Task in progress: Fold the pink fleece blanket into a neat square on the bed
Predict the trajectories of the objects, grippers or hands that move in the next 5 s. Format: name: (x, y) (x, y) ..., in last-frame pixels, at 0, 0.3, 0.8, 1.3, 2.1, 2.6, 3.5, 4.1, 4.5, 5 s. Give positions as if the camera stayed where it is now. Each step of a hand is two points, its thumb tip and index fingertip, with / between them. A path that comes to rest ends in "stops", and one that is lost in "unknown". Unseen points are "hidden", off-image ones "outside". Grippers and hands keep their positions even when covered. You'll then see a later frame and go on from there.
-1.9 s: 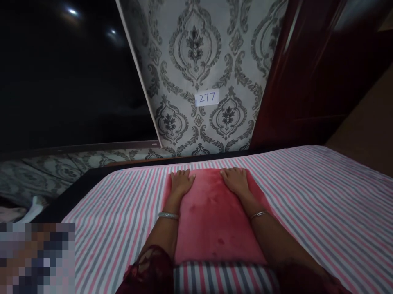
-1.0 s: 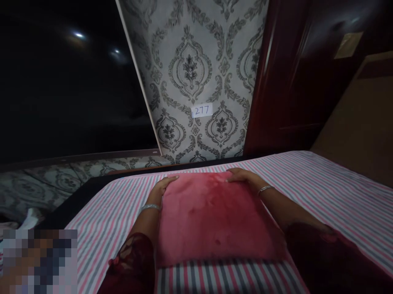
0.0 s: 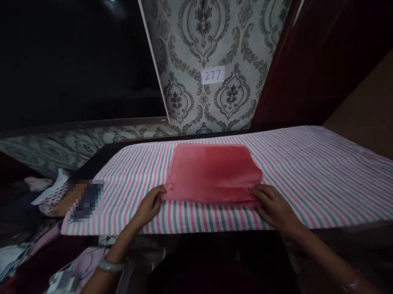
left hand: (161, 200)/(165, 194) (169, 184)/(165, 192) (170, 182)/(165, 189) (203, 147)/(201, 137) (197, 148)/(191, 144) (189, 147)/(185, 145) (221, 212)/(225, 191) (197, 169)/(191, 157) (191, 171)/(188, 160) (193, 191)/(191, 176)
right hand: (257, 204)/(248, 192) (264, 185)/(261, 183) (254, 187)/(259, 193) (224, 142)/(222, 130) (220, 149)/(221, 148) (228, 150)/(229, 147) (212, 155)/(207, 149) (220, 173)/(222, 160) (223, 174)/(223, 162) (230, 194)/(231, 178)

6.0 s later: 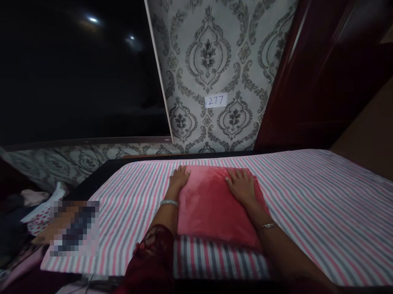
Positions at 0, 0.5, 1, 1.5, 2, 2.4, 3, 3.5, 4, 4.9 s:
left hand: (189, 170)/(185, 166) (192, 176)/(186, 166) (212, 202)/(207, 187) (175, 192)/(167, 182) (226, 179)/(222, 170) (191, 170)/(188, 165) (238, 186)/(239, 174) (181, 175)/(177, 169) (241, 219)/(237, 200) (223, 173)/(229, 167)
right hand: (227, 177)/(229, 169) (228, 176)/(231, 168) (228, 193)/(225, 180) (229, 187)/(227, 175) (228, 178)/(227, 170) (228, 177)/(227, 169) (242, 183)/(238, 173) (244, 183)/(239, 172) (244, 206)/(238, 191) (238, 186)/(233, 173)

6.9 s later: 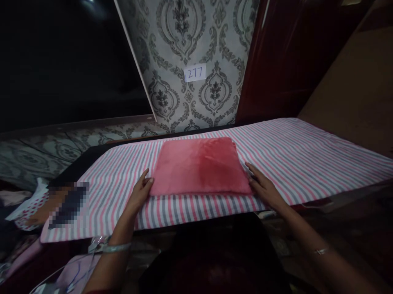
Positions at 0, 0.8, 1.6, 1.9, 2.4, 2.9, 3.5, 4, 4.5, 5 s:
pink fleece blanket: (200, 166) (200, 166) (200, 175) (199, 182) (200, 181) (200, 181) (196, 182) (198, 179) (198, 168) (198, 166)
left hand: (152, 179)/(148, 169) (157, 191)/(162, 178) unknown
right hand: (249, 179)/(244, 164) (242, 189)/(227, 175) (227, 131)/(224, 134) (228, 137)/(225, 141) (200, 150)/(199, 149) (201, 150)/(200, 149) (235, 160)/(234, 152) (232, 165)/(233, 150) unknown

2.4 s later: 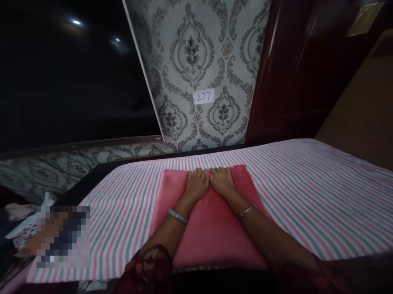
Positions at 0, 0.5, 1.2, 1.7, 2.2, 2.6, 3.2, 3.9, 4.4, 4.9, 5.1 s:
pink fleece blanket: (212, 212) (212, 212) (206, 213) (209, 213) (207, 196) stops
left hand: (209, 178)/(207, 169) (179, 172)/(179, 173) (166, 180)/(165, 179) (169, 198)/(160, 179) (173, 188)/(169, 184) (206, 207)/(203, 189) (192, 210)/(186, 193) (233, 199)/(230, 183) (176, 190)/(169, 180) (216, 170)/(213, 162) (209, 172)/(204, 163)
right hand: (210, 173)/(208, 171) (210, 173)/(209, 171) (250, 187)/(248, 177) (248, 196)/(247, 176) unknown

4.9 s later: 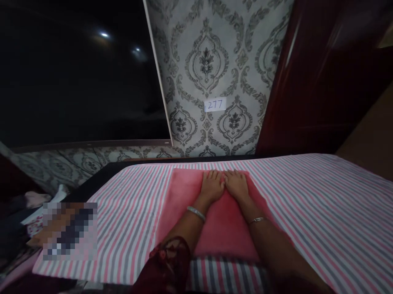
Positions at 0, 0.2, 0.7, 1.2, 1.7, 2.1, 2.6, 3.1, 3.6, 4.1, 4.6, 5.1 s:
left hand: (224, 179)/(221, 171) (217, 180)/(212, 171) (179, 175)/(175, 169) (238, 218)/(233, 199) (162, 215)/(162, 201) (165, 202)/(165, 197) (177, 183)/(180, 189) (175, 179)/(172, 180) (176, 168)/(172, 175) (178, 168)/(174, 174) unknown
right hand: (226, 175)/(223, 171) (226, 176)/(224, 172) (226, 173)/(223, 168) (241, 200)/(235, 188) (242, 200)/(237, 187) (268, 202)/(264, 194) (247, 187)/(243, 191) (248, 184)/(246, 176) (245, 173)/(245, 173) (238, 171)/(240, 172) (240, 169)/(242, 172) (250, 189)/(254, 193)

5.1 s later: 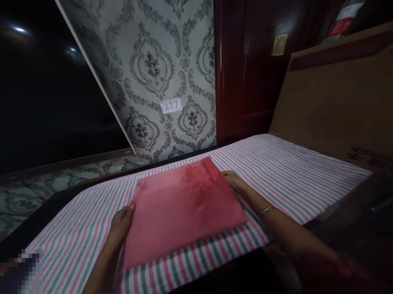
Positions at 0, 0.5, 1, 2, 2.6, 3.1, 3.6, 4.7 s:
left hand: (137, 205)/(135, 214) (136, 245)/(125, 261) (135, 259)/(128, 266) (142, 190)/(138, 199) (148, 182)/(144, 180) (143, 181)/(136, 185) (146, 183)/(143, 181) (160, 181)/(155, 179)
right hand: (213, 179)/(217, 182) (233, 208)/(230, 206) (237, 217)/(235, 216) (210, 179)/(212, 180) (205, 164)/(207, 166) (208, 163)/(212, 166) (208, 164)/(210, 167) (192, 172)/(193, 170)

